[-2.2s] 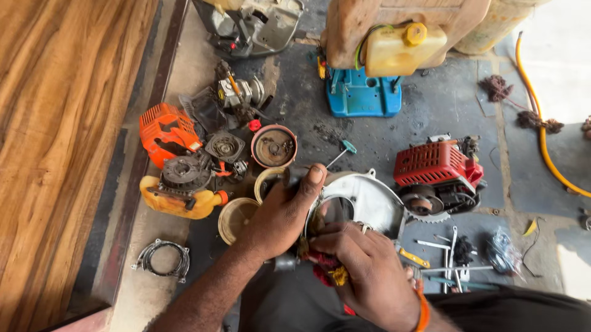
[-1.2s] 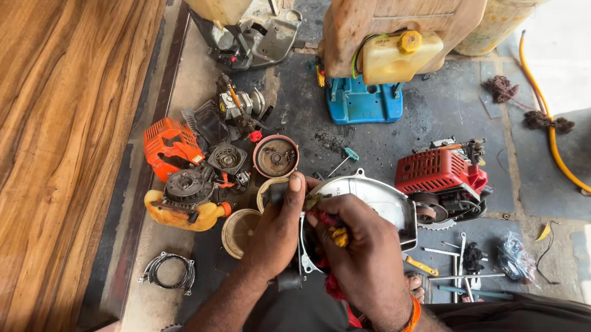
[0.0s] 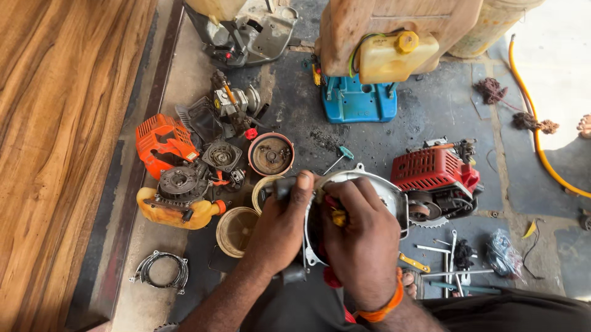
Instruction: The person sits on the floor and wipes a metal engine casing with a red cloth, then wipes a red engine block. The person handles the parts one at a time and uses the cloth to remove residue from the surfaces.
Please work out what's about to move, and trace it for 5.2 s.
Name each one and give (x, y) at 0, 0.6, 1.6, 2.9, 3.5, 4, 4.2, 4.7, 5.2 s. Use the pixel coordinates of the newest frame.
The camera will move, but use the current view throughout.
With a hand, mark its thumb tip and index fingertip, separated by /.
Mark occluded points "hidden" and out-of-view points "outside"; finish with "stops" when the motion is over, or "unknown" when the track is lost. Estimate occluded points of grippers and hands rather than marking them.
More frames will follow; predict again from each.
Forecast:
silver metal engine casing with black rubber mounts: (349, 216) (346, 239) (341, 243) (343, 224) (338, 217) (335, 224) (340, 230) (337, 226) (331, 232)
red cleaning cloth: (334, 235) (330, 285) (346, 283) hidden hidden (356, 309) (390, 264) (384, 253) (340, 326)
left hand: (304, 181)/(325, 194) (309, 196)/(329, 205) (298, 207)/(333, 209) (360, 246)/(335, 201) (342, 235)/(328, 202) (337, 242)/(325, 207) (344, 246)/(333, 210) (335, 244)/(324, 211) (333, 247)/(323, 217)
right hand: (326, 212)/(332, 196) (317, 272)/(315, 255) (337, 265)/(327, 238) (350, 258)/(350, 240) (356, 270)/(347, 237) (355, 283)/(338, 250) (357, 287)/(343, 246) (357, 281)/(345, 242) (340, 293)/(332, 258)

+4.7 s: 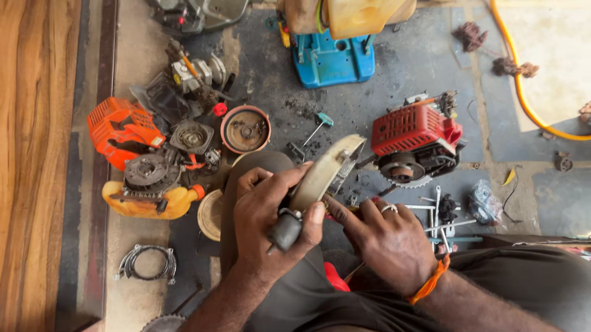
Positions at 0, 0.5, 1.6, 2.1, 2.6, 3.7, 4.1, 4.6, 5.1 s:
silver metal engine casing with black rubber mounts: (321, 184) (315, 191) (309, 190) (308, 187) (308, 187) (303, 187) (308, 191) (315, 196) (310, 191)
red cleaning cloth: (377, 207) (336, 289) (336, 251) (348, 243) (323, 211) (316, 204) (320, 226) (313, 228) (302, 228)
left hand: (321, 205)/(305, 168) (320, 209)/(303, 175) (300, 213)/(283, 173) (305, 212)/(284, 172) (314, 214)/(295, 174) (297, 213)/(284, 174) (306, 213)/(291, 174) (294, 213)/(294, 178) (288, 192)/(293, 172)
right hand: (350, 240)/(333, 201) (332, 256)/(321, 220) (357, 255)/(341, 220) (360, 248)/(355, 234) (336, 225)/(338, 204) (319, 237)/(318, 200) (321, 268)/(305, 233) (307, 264)/(300, 238) (311, 256)/(299, 227)

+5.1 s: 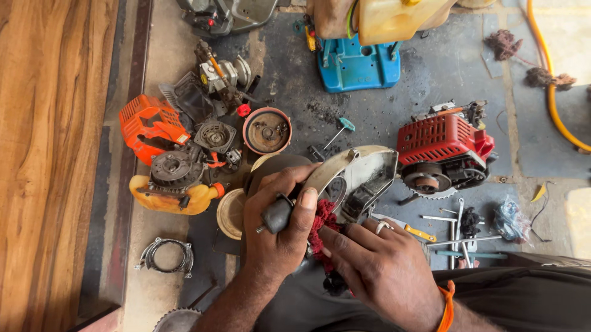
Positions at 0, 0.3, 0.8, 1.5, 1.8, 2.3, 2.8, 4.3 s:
silver metal engine casing with black rubber mounts: (337, 192) (341, 194) (345, 194) (345, 200) (348, 196) (348, 189) (351, 192) (357, 196)
red cleaning cloth: (323, 231) (324, 244) (321, 277) (318, 276) (324, 275) (334, 256) (331, 273) (343, 254)
left hand: (315, 191)/(319, 170) (310, 188)/(319, 171) (313, 183)/(325, 173) (326, 181)/(327, 179) (340, 180)/(338, 171) (322, 171)/(330, 167) (338, 184)/(337, 170) (335, 202)/(336, 177)
right hand: (332, 261)/(320, 229) (319, 243)/(327, 222) (319, 228)/(321, 215) (318, 241)/(324, 233) (329, 210)/(338, 208) (332, 240)/(325, 228) (332, 211)/(341, 206) (360, 234)/(356, 217)

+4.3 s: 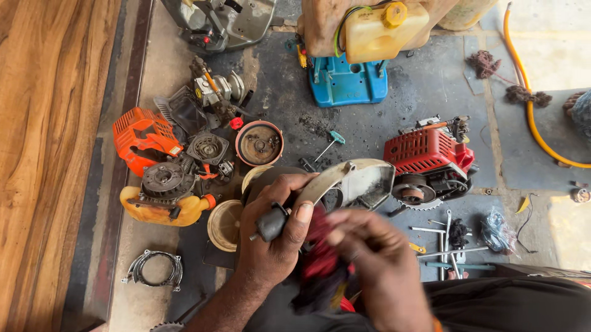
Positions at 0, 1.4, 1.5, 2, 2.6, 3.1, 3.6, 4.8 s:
silver metal engine casing with black rubber mounts: (331, 198) (319, 205) (320, 205) (337, 199) (365, 254) (387, 252) (407, 261) (345, 220)
red cleaning cloth: (320, 256) (340, 242) (379, 242) (393, 260) (382, 229) (420, 224) (469, 204) (449, 261)
left hand: (309, 204)/(312, 181) (305, 173)/(304, 171) (303, 167)/(304, 180) (347, 132)/(326, 171) (389, 175)/(365, 217) (417, 190)/(390, 216) (442, 188)/(405, 223) (356, 220)/(338, 185)
right hand: (337, 237)/(333, 220) (366, 240)/(362, 232) (418, 222)/(408, 212) (414, 224)/(397, 216) (377, 230)/(376, 213) (408, 226)/(437, 226) (433, 229)/(425, 214) (465, 238)/(458, 218)

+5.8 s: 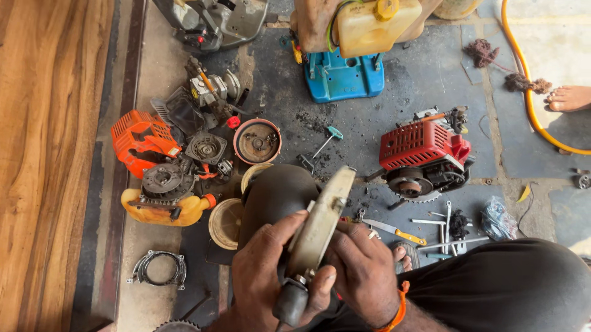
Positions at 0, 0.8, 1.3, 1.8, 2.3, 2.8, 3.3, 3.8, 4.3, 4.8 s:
silver metal engine casing with black rubber mounts: (318, 232) (308, 250) (298, 232) (319, 237) (329, 246) (323, 206) (352, 178) (388, 151) (376, 158) (304, 171)
red cleaning cloth: (346, 226) (341, 222) (369, 229) (355, 217) (377, 226) (402, 236) (411, 238) (397, 224) (390, 219) (391, 205)
left hand: (337, 269)/(299, 212) (311, 287)/(282, 234) (292, 258)/(271, 213) (330, 276)/(303, 222) (331, 279)/(307, 227) (311, 193)/(304, 171) (336, 150)/(334, 144) (286, 60)/(378, 100) (361, 147)/(374, 147) (312, 183)/(302, 161)
right hand: (325, 257)/(322, 237) (327, 218)/(335, 215) (364, 204)/(367, 191) (330, 259)/(327, 236) (319, 277)/(313, 257) (415, 196)/(417, 196) (440, 200)/(425, 195) (427, 178)/(405, 165) (405, 180)/(389, 174) (394, 195)/(394, 175)

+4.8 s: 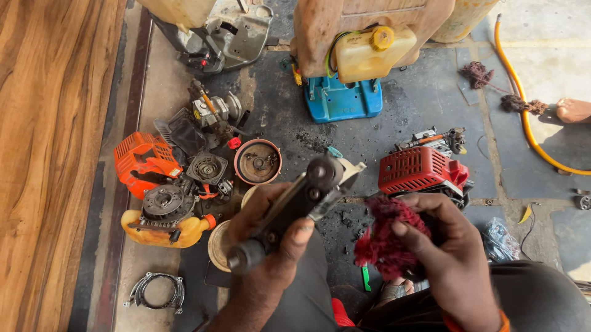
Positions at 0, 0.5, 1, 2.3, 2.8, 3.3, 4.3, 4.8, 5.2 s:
silver metal engine casing with black rubber mounts: (300, 207) (313, 238) (297, 235) (289, 234) (288, 228) (306, 241) (303, 245) stops
red cleaning cloth: (392, 240) (373, 231) (360, 224) (328, 269) (323, 285) (382, 232) (329, 286) (335, 278) (333, 253)
left hand: (309, 223)/(299, 195) (336, 268)/(298, 209) (316, 252)/(290, 207) (308, 250)/(289, 211) (308, 239)/(287, 204) (324, 258)/(299, 214) (318, 265)/(294, 220) (318, 260)/(293, 216) (322, 261)/(304, 221)
right hand: (395, 229)/(394, 208) (328, 255)/(324, 233) (335, 258)/(329, 231) (326, 250)/(322, 245) (321, 252)/(320, 250) (342, 260)/(340, 237) (322, 249)/(321, 244) (329, 262)/(327, 250) (334, 260)/(338, 238)

